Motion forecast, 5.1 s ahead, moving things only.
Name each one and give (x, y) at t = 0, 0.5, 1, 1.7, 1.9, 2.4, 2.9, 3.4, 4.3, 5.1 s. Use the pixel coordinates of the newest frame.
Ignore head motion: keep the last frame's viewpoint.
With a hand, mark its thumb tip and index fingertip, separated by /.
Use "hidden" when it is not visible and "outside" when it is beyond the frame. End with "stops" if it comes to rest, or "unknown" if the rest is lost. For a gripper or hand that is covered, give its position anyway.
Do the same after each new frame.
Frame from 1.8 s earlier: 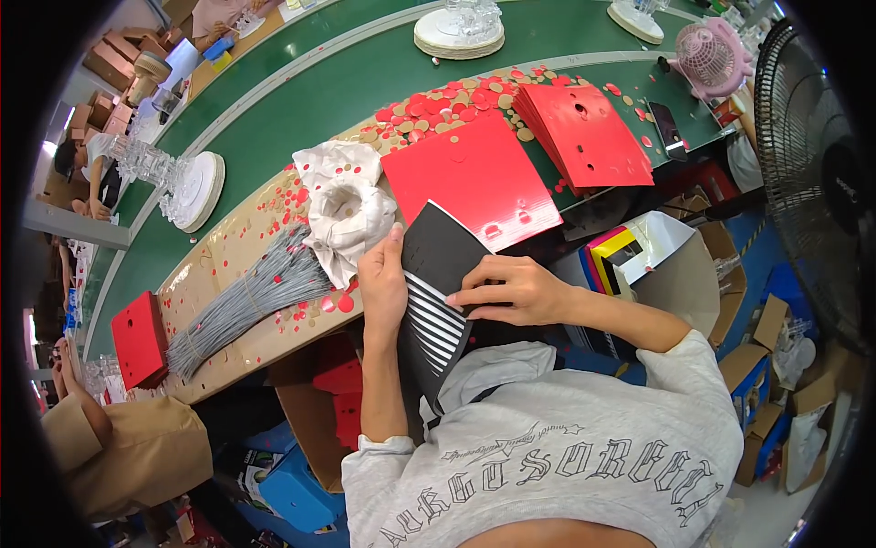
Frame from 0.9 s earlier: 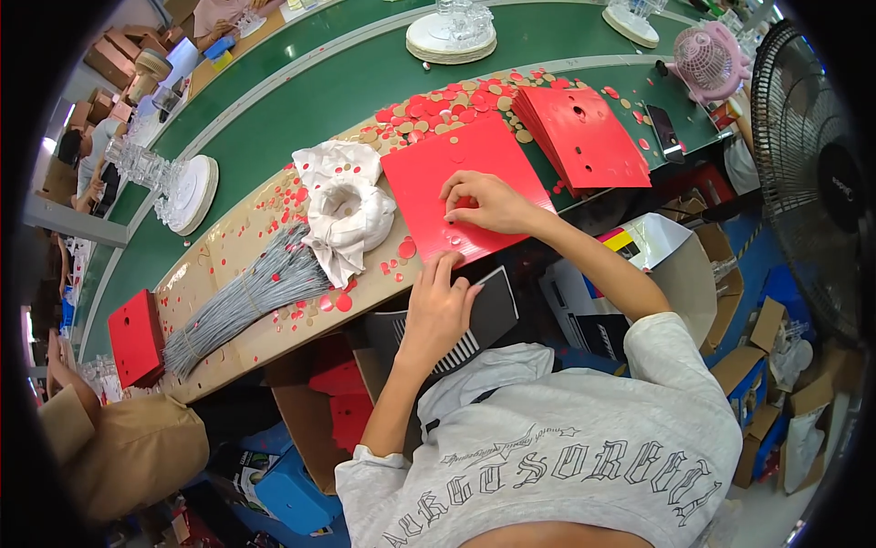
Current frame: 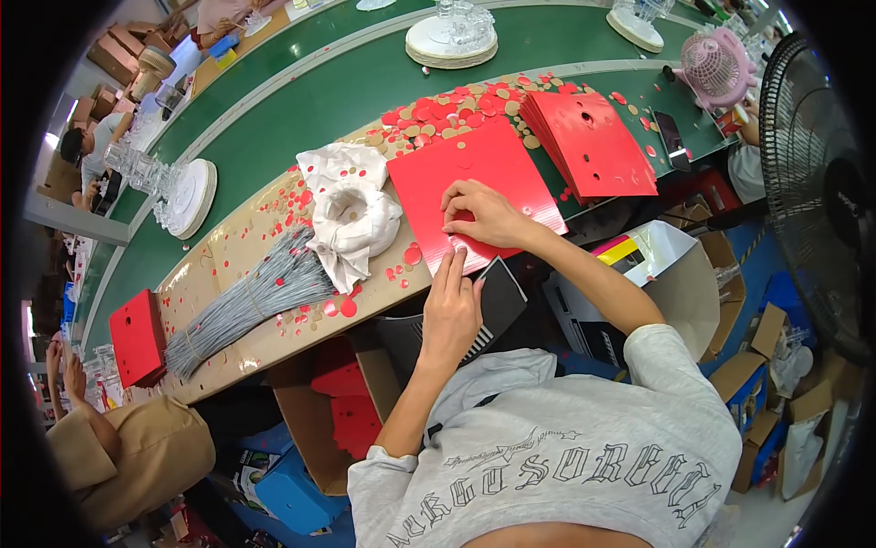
black sticker sheet with white stripes: (486, 312) (486, 312) (486, 312) (486, 312) (486, 312) (486, 312) (486, 312) (478, 330) (448, 314) (454, 340)
red die-cut cardboard sheet: (474, 189) (474, 189) (474, 189) (474, 189) (474, 189) (472, 198) (506, 122) (590, 138) stops
left hand: (481, 282)/(465, 284) (480, 281)/(465, 284) (479, 280)/(464, 283) (477, 280)/(464, 283) (478, 279)/(465, 282) (478, 277)/(466, 279) (466, 300)/(460, 303) (449, 298)/(451, 297) (398, 253)/(424, 275) (438, 267)/(435, 287)
right hand: (447, 232)/(452, 226) (464, 198)/(460, 167) (462, 202)/(452, 171) (459, 176)/(455, 149) (461, 169)/(457, 141) (465, 156)/(454, 128) (513, 60)/(509, 43) (588, 105)/(580, 96) (451, 297)/(424, 281) (460, 297)/(452, 285)

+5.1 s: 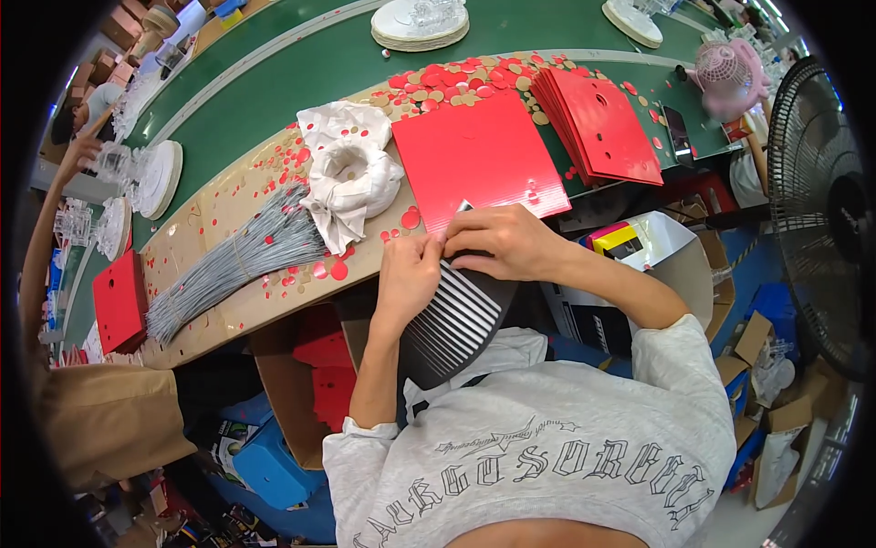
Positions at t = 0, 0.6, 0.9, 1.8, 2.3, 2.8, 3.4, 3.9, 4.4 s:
black sticker sheet with white stripes: (457, 304) (463, 301) (468, 298) (495, 265) stops
left hand: (438, 232)/(433, 254) (442, 230)/(439, 259) (448, 234)/(441, 262) (480, 273)/(470, 265) (469, 265)/(461, 257) (477, 267)/(467, 258) (478, 263)/(466, 252) (474, 261)/(466, 254) (473, 257)/(464, 243)
right hand: (459, 265)/(453, 250) (466, 265)/(455, 248) (469, 270)/(467, 261) (449, 197)/(455, 188) (448, 200)/(446, 185) (474, 162)/(474, 133) (465, 141)/(470, 111) (468, 130)/(458, 107) (462, 111)/(455, 90)

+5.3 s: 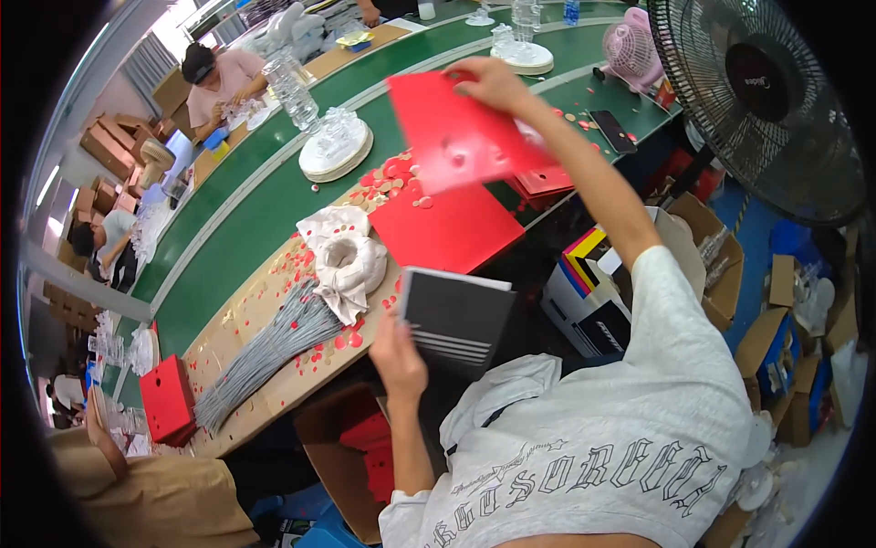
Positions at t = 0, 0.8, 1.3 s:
black sticker sheet with white stripes: (449, 326) (215, 304) (254, 318)
red die-cut cardboard sheet: (465, 130) (527, 161) (531, 154)
left hand: (398, 324)/(402, 317) (181, 277)/(186, 276) (257, 269)/(254, 268)
right hand: (452, 92)/(440, 79) (538, 138)/(522, 127) (527, 139)/(522, 130)

